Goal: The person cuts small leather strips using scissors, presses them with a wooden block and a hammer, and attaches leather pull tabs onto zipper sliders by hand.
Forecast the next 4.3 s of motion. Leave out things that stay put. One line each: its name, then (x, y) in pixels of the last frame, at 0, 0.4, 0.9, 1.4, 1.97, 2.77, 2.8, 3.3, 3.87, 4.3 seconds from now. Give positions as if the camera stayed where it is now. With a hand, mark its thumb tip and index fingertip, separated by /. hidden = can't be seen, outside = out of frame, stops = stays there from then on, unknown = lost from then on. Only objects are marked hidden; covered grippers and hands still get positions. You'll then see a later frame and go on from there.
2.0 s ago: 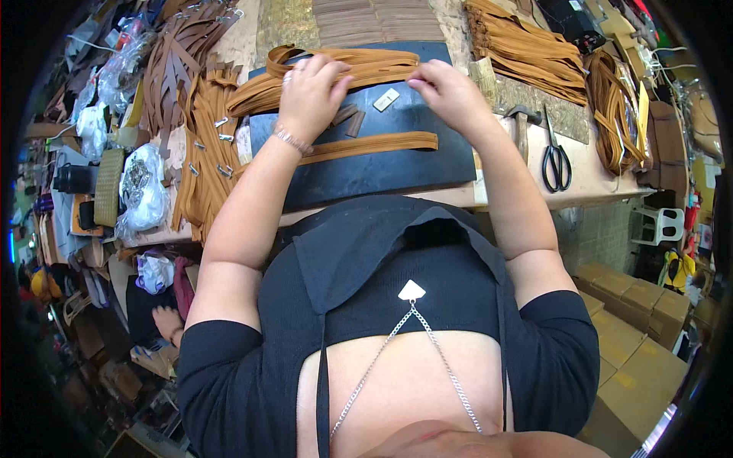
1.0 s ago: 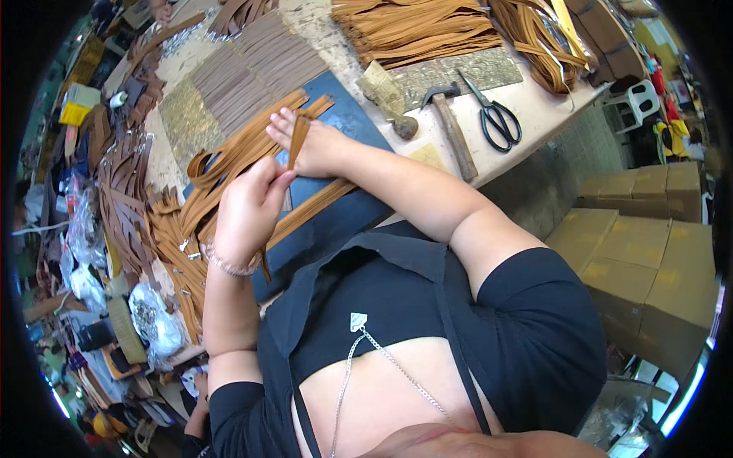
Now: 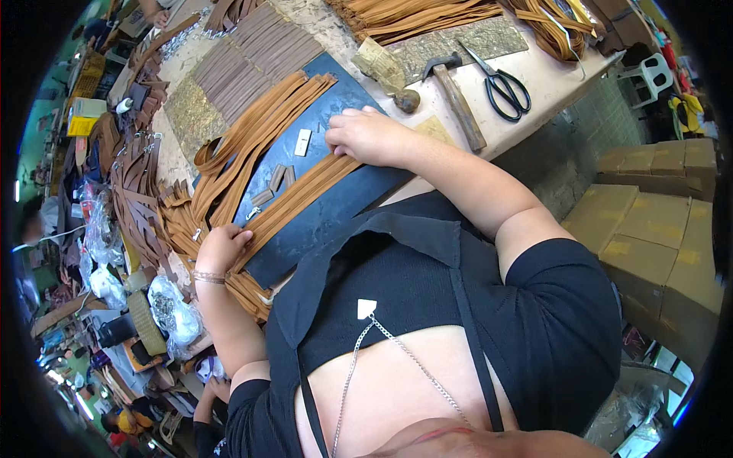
tan zipper tape: (286, 218) (309, 186) (287, 201) (283, 194) (284, 194) (276, 205) (278, 207) (275, 213) (276, 215) (273, 219)
tan zipper tape: (286, 202) (306, 182) (290, 199) stops
yellowish worn block: (379, 65) (372, 62) (385, 91) (390, 151) (393, 152) (399, 130) (388, 136) (368, 138) (372, 146) (374, 141)
left hand: (248, 233)/(241, 239) (320, 195)/(318, 181) (362, 188)/(370, 171) (366, 184)/(375, 170) (370, 184)/(378, 169) (366, 180)/(370, 166) stops
right hand: (338, 150)/(339, 147) (371, 80)/(372, 39) (380, 118)/(377, 68) (397, 171)/(376, 132) (396, 173)/(373, 135) (408, 155)/(388, 118) (396, 158)/(374, 122) (385, 160)/(357, 126) (387, 167)/(355, 138) (391, 162)/(359, 132)

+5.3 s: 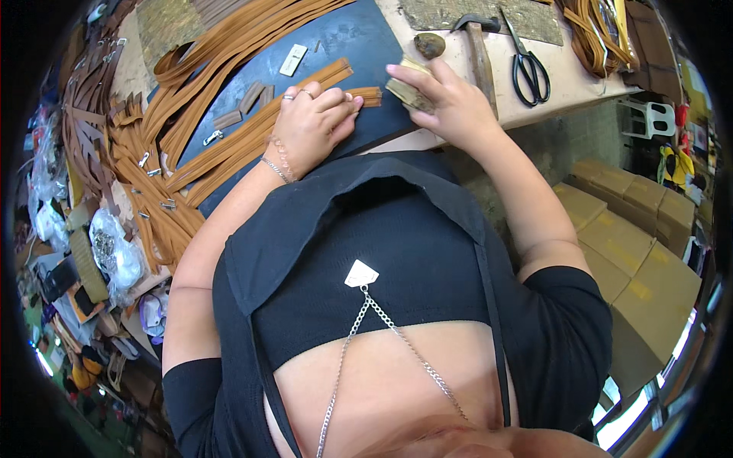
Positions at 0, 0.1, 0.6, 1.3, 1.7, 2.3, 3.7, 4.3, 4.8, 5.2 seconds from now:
tan zipper tape: (257, 151) (258, 151) (257, 150) (256, 153) (256, 151) (257, 152) (324, 116) stops
yellowish worn block: (410, 88) (384, 78) (381, 77) (405, 88) (390, 90) (386, 86) (345, 29) (369, 18) (362, 26) (334, 42)
left hand: (352, 119)/(360, 105) (351, 120)/(358, 105) (354, 117)/(359, 105) (354, 117)/(359, 104) (352, 114)/(355, 102) (353, 116)/(359, 102) (326, 92)/(328, 79) stops
right hand: (410, 113)/(384, 70) (387, 110)/(360, 66) (390, 105)/(363, 61) (405, 113)/(378, 73) (396, 112)/(368, 72) (389, 114)/(366, 72) (345, 55)/(335, 20) (357, 49)/(350, 11) (361, 48)/(352, 12) (339, 65)/(326, 31)

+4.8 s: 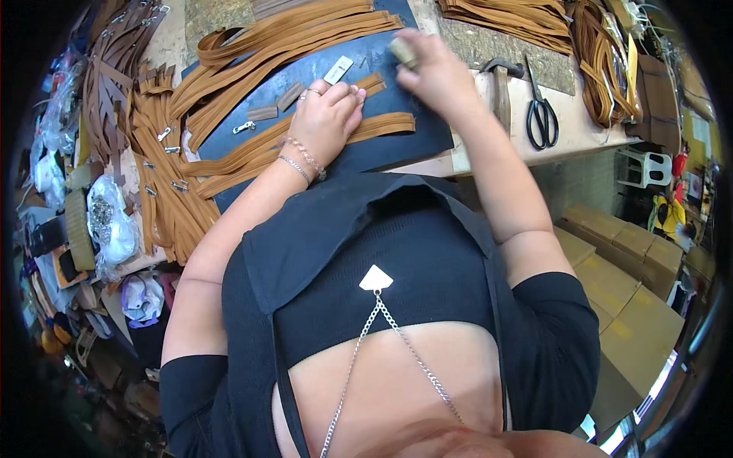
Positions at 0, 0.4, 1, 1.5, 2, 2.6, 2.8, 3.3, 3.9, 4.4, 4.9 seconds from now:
yellowish worn block: (403, 53) (375, 62) (371, 68) (392, 49) (396, 54) (393, 57) (372, 67) (395, 39) (399, 40) (378, 60) (397, 47)
right hand: (398, 73)/(397, 38) (375, 85)/(370, 51) (372, 84)/(369, 49) (380, 76)/(379, 37) (384, 75)/(383, 39) (388, 75)/(389, 38) (375, 83)/(372, 45) (385, 66)/(384, 26) (385, 66)/(381, 26) (377, 77)/(372, 39) (388, 67)/(385, 29)

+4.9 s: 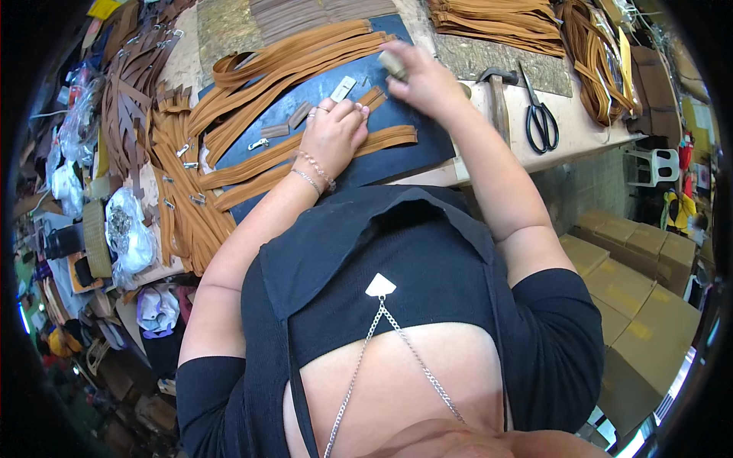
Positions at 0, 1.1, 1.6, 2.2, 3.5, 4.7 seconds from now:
tan zipper tape: (362, 143) (362, 143) (362, 143) (299, 178) (347, 156) (353, 182)
tan zipper tape: (287, 149) (288, 152) (284, 163) (251, 182) stops
yellowish worn block: (393, 64) (379, 62) (444, 71) (415, 136) (435, 54) (435, 54)
left hand: (362, 122)/(362, 117) (361, 122)/(359, 119) (360, 126)/(365, 114) (385, 159)/(390, 150) (366, 131)/(352, 104) (350, 159)/(342, 154)
right hand: (387, 84)/(380, 48) (378, 86)/(366, 52) (428, 85)/(434, 46) (417, 153)/(406, 115) (387, 112)/(386, 91) (361, 145)/(362, 151)

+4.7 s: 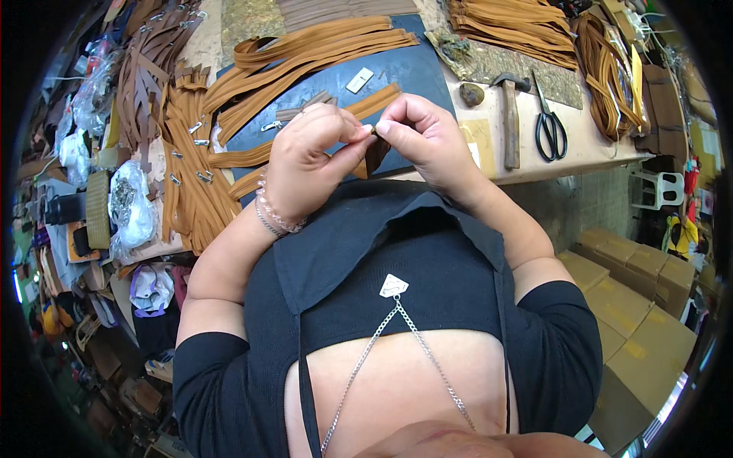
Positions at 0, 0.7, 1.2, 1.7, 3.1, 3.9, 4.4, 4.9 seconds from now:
tan zipper tape: (364, 166) (359, 151) (358, 164) (358, 165) (369, 174) (373, 176) (379, 180) (350, 180)
left hand: (365, 141)/(357, 136) (358, 128)/(355, 117) (355, 125)/(350, 103) (356, 128)/(342, 113) (373, 160)/(369, 149) (368, 148)/(365, 135) (364, 145)/(363, 137) (352, 137)/(366, 135)
right hand: (377, 129)/(377, 136) (374, 123)/(367, 114) (372, 130)/(376, 84) (375, 131)/(381, 86) (386, 143)/(401, 119) (386, 145)/(409, 125) (382, 153)/(407, 142) (387, 148)/(416, 131)

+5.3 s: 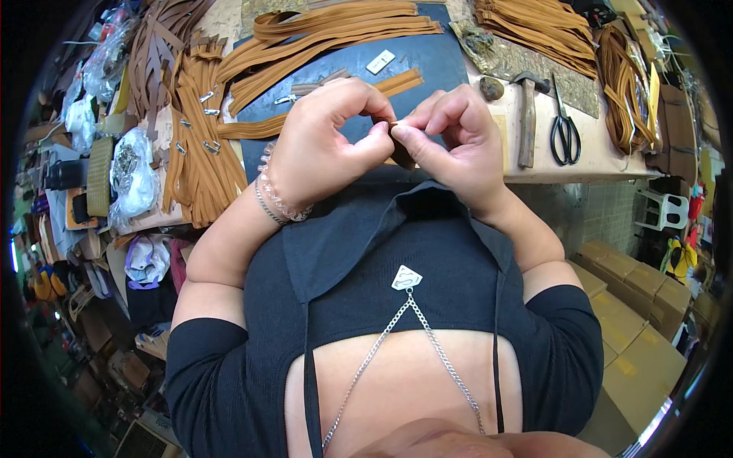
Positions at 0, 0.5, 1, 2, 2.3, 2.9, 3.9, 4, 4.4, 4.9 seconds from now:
tan zipper tape: (395, 158) (365, 157) (365, 153) (389, 163) (354, 156) (338, 156) (362, 154) (362, 155) (360, 147) (363, 147)
silver zipper slider: (285, 100) (285, 100) (285, 100) (285, 100) hidden hidden (372, 118) (371, 120) (374, 126) (375, 126)
left hand: (377, 130)/(380, 119) (376, 117)/(382, 129) (374, 116)/(376, 116) (386, 143)/(384, 136) (332, 82)/(333, 72) (329, 112)/(323, 109) (361, 130)/(360, 119) (362, 132)/(360, 121) (366, 136)/(365, 128) (367, 134)/(363, 127)
right hand: (399, 134)/(429, 126) (399, 139)/(425, 129) (412, 112)/(424, 96) (397, 133)/(411, 128) (399, 129)/(408, 93) (387, 121)/(378, 107) (402, 129)/(386, 118) (402, 129)/(386, 118) (412, 132)/(386, 125) (403, 133)/(390, 126)

